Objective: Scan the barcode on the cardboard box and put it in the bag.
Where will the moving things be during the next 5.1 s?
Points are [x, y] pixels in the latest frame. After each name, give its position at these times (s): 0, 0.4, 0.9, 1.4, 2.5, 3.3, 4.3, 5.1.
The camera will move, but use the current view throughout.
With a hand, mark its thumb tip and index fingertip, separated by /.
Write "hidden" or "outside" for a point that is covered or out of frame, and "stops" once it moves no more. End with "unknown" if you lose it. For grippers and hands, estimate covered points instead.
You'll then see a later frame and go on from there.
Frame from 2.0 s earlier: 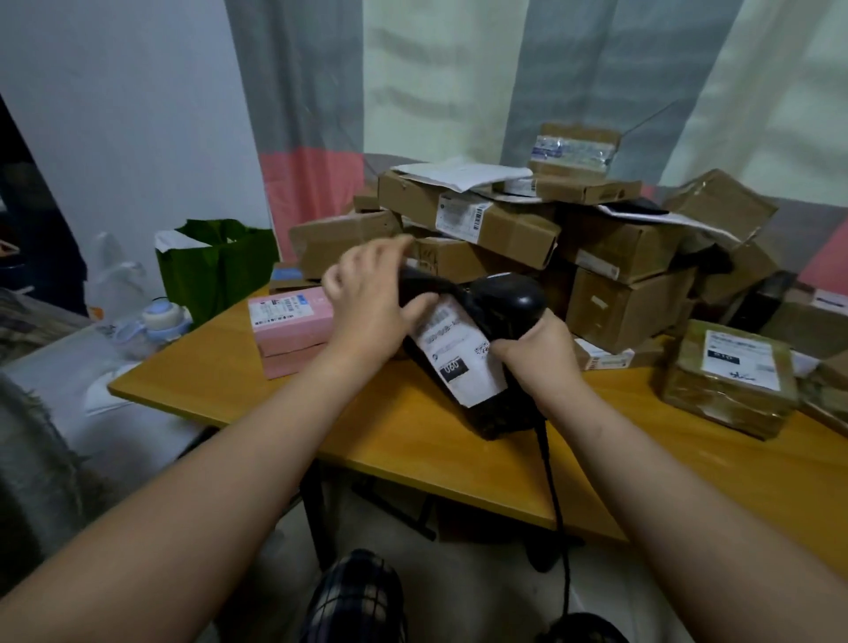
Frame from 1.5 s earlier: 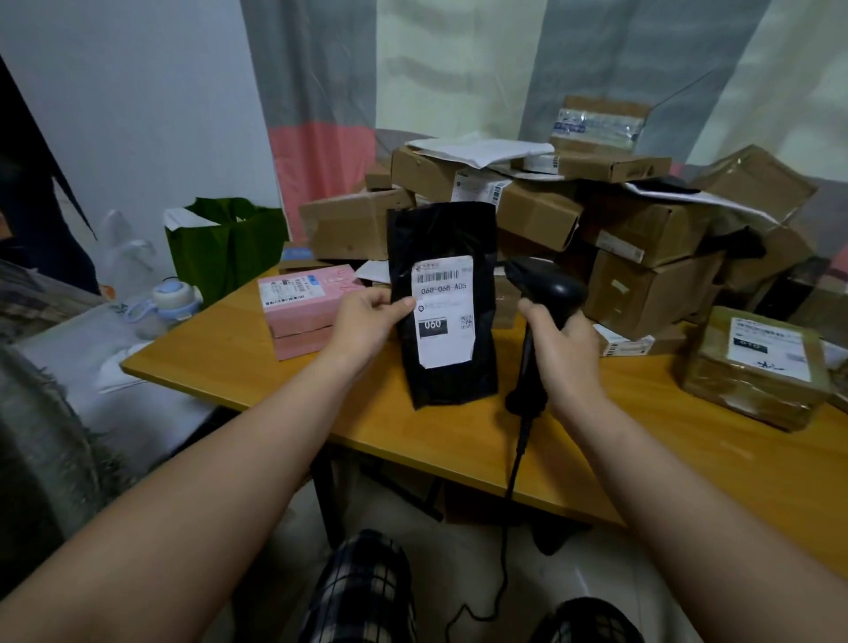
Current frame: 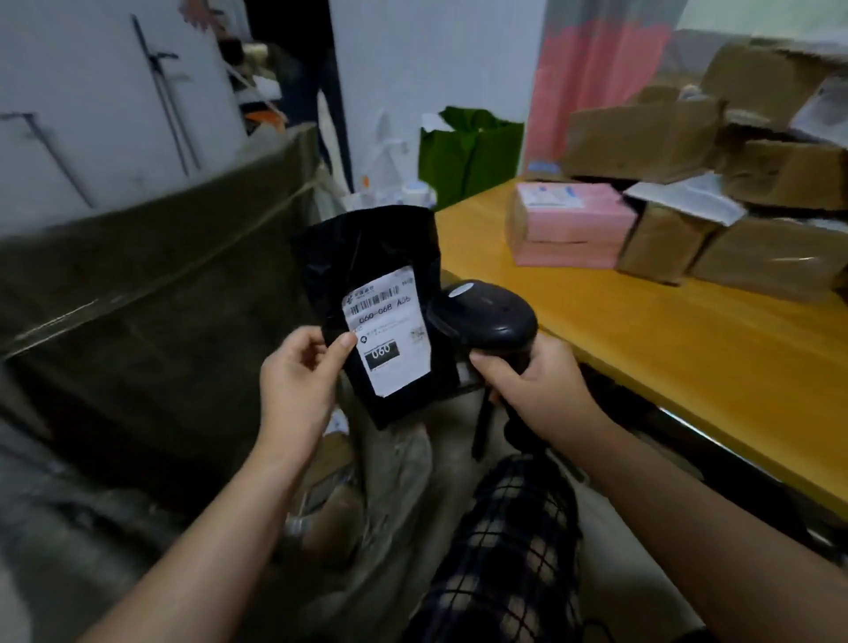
black barcode scanner: [485, 320] [377, 405] [450, 398] [458, 399] outside outside outside outside
black mailer labeled 060: [382, 318] [273, 418] [329, 419] [370, 453] hidden hidden hidden hidden
white mailer with orange logo: outside outside outside outside outside outside [786, 247] [801, 242]
left hand: [349, 334]/[343, 355] [257, 430]/[238, 453] [322, 424]/[304, 437] [356, 424]/[353, 424] outside outside [752, 171]/[745, 175] [758, 172]/[756, 177]
right hand: [468, 354]/[480, 360] [362, 432]/[380, 415] [441, 420]/[455, 408] [449, 423]/[461, 416] outside outside outside outside

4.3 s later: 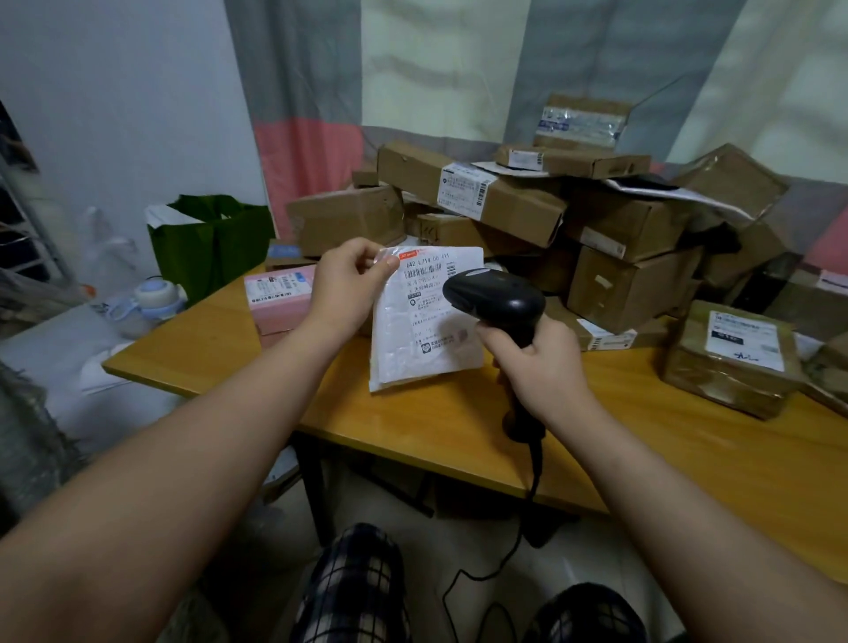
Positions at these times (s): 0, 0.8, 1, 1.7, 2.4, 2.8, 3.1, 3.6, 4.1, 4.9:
black barcode scanner: [500, 302] [503, 307] [504, 310] [318, 382] outside outside [145, 542] [476, 335] [694, 196] [731, 144]
white mailer with orange logo: [424, 316] [427, 313] [427, 312] [206, 434] outside outside outside hidden hidden hidden
flat cardboard box with yellow-marked label: [572, 160] [572, 160] [572, 160] [572, 160] [572, 160] [572, 160] [572, 160] [572, 160] [572, 160] [617, 122]
left hand: [396, 256]/[391, 260] [400, 256]/[399, 260] [395, 257]/[397, 259] [182, 357]/[180, 359] outside outside [37, 614]/[44, 581] [371, 354]/[371, 324] [556, 223]/[555, 165] [593, 126]/[608, 114]
right hand: [477, 324]/[491, 340] [481, 329]/[490, 347] [483, 331]/[494, 350] [294, 423]/[313, 437] outside outside [130, 579]/[164, 577] [449, 355]/[467, 369] [658, 211]/[665, 226] [702, 161]/[706, 161]

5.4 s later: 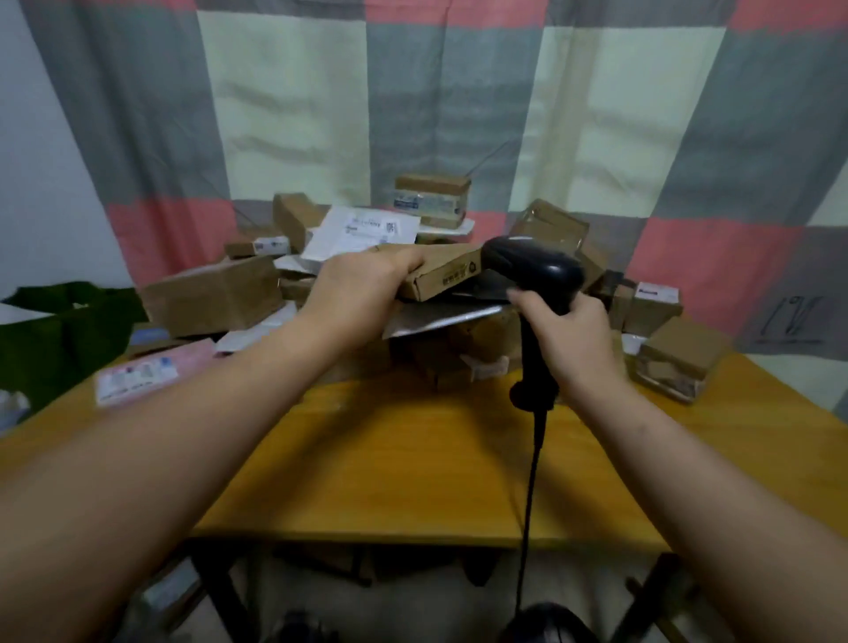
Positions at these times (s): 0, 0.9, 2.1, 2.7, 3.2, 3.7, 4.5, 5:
black barcode scanner: [537, 273] [479, 425] [451, 454] [399, 501] [387, 522] [392, 530] outside outside
flat cardboard box with yellow-marked label: [431, 269] [361, 464] [355, 485] [346, 433] [343, 434] [341, 433] outside outside
left hand: [404, 283]/[429, 251] [335, 485]/[362, 450] [271, 478]/[248, 448] [265, 475]/[262, 462] [275, 468]/[265, 449] [275, 472]/[263, 453] outside outside
right hand: [508, 289]/[517, 294] [453, 441]/[468, 451] [422, 498]/[429, 470] [375, 531]/[387, 513] [368, 544]/[386, 572] [370, 552]/[386, 579] outside outside

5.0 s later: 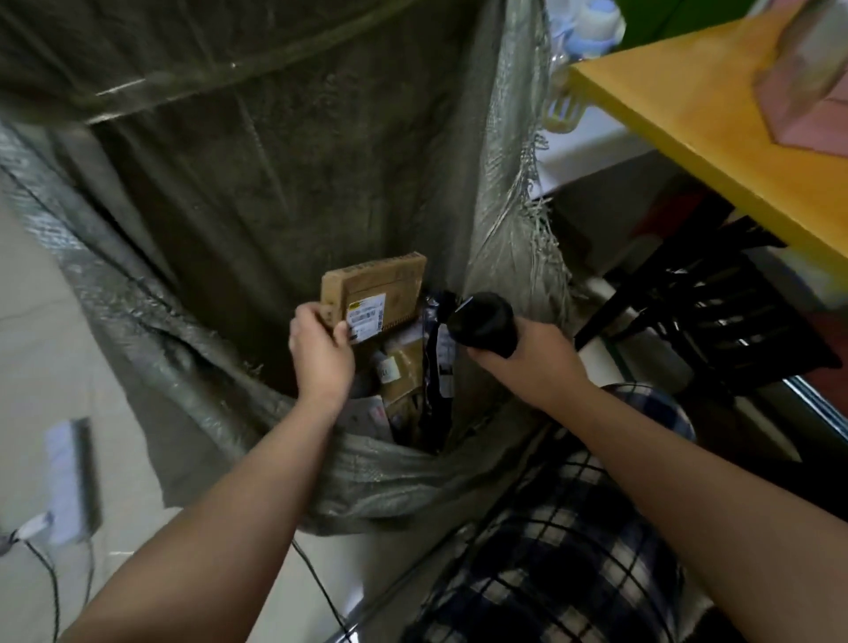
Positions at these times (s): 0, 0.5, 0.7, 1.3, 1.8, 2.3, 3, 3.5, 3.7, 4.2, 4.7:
black barcode scanner: [482, 325] [585, 296] [774, 314] outside outside hidden outside outside outside [575, 306] [490, 332]
flat cardboard box with yellow-marked label: [375, 298] [387, 310] stops
white bubble mailer labeled 1508: outside outside outside outside outside outside outside outside outside [411, 217] [402, 358]
left hand: [338, 323]/[324, 313] [442, 301]/[431, 268] [606, 302]/[609, 260] outside outside outside outside outside outside [381, 304]/[377, 309] [349, 327]/[357, 323]
right hand: [467, 347]/[485, 343] [559, 315]/[575, 320] [719, 328]/[735, 336] outside outside outside outside outside outside [546, 343]/[569, 356] [473, 348]/[492, 356]

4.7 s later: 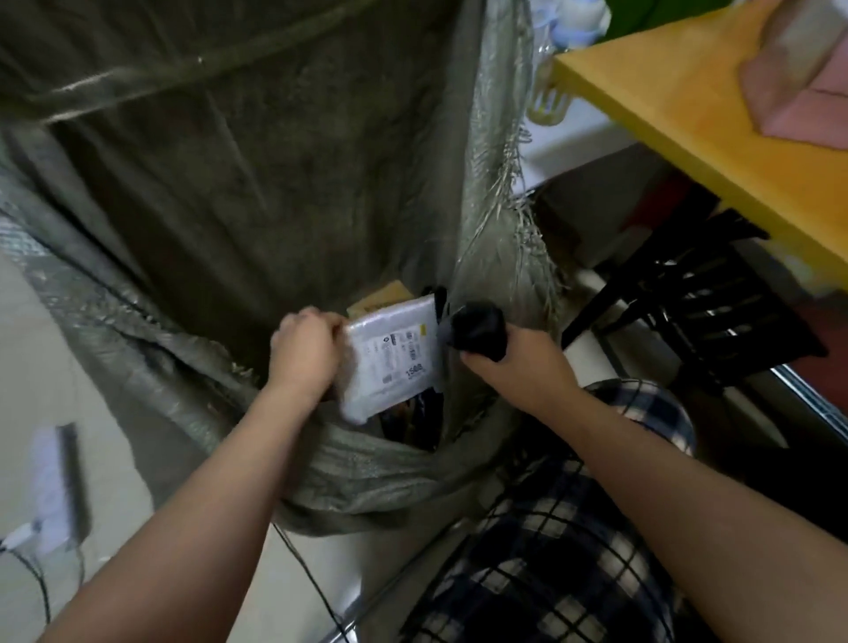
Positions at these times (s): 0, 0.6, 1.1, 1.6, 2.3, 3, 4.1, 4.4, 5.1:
black barcode scanner: [477, 330] [569, 302] outside outside outside outside outside outside outside
white bubble mailer labeled 1508: [390, 358] [376, 373] stops
left hand: [335, 327]/[343, 323] [473, 301]/[461, 285] outside outside outside outside outside outside outside
right hand: [460, 347]/[479, 355] [547, 318]/[567, 331] outside outside outside outside outside outside outside

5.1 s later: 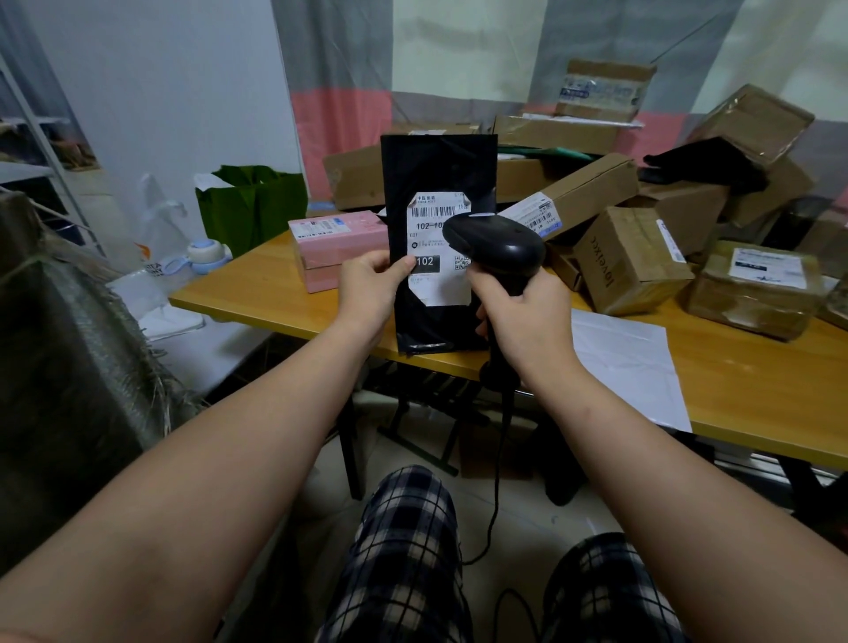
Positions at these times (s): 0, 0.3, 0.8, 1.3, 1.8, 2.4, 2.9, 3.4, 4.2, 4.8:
black barcode scanner: [497, 248] [495, 249] [337, 335] [165, 505] [185, 506] [448, 355] [644, 368] [622, 329] [527, 337] [555, 290]
black mailer labeled 102: [439, 245] [437, 246] [216, 330] outside [96, 610] [111, 590] hidden hidden hidden hidden
white padded mailer labeled 7502: [625, 365] [625, 365] [625, 365] [625, 365] [625, 365] [625, 365] [567, 352] [457, 251] [453, 324] [454, 256]
left hand: [410, 259]/[414, 256] [409, 259]/[412, 256] [211, 364]/[217, 353] outside/[6, 616] [86, 626]/[86, 624] [380, 371]/[380, 355] [557, 397]/[583, 353] [439, 285]/[436, 282] [454, 291]/[437, 234] [410, 264]/[404, 249]
right hand: [473, 265]/[477, 281] [470, 269]/[475, 283] [311, 370]/[321, 373] [155, 536]/[187, 529] [173, 531]/[195, 530] [430, 378]/[445, 381] [611, 378]/[624, 387] [575, 353]/[610, 322] [541, 381]/[521, 333] [524, 314]/[537, 321]

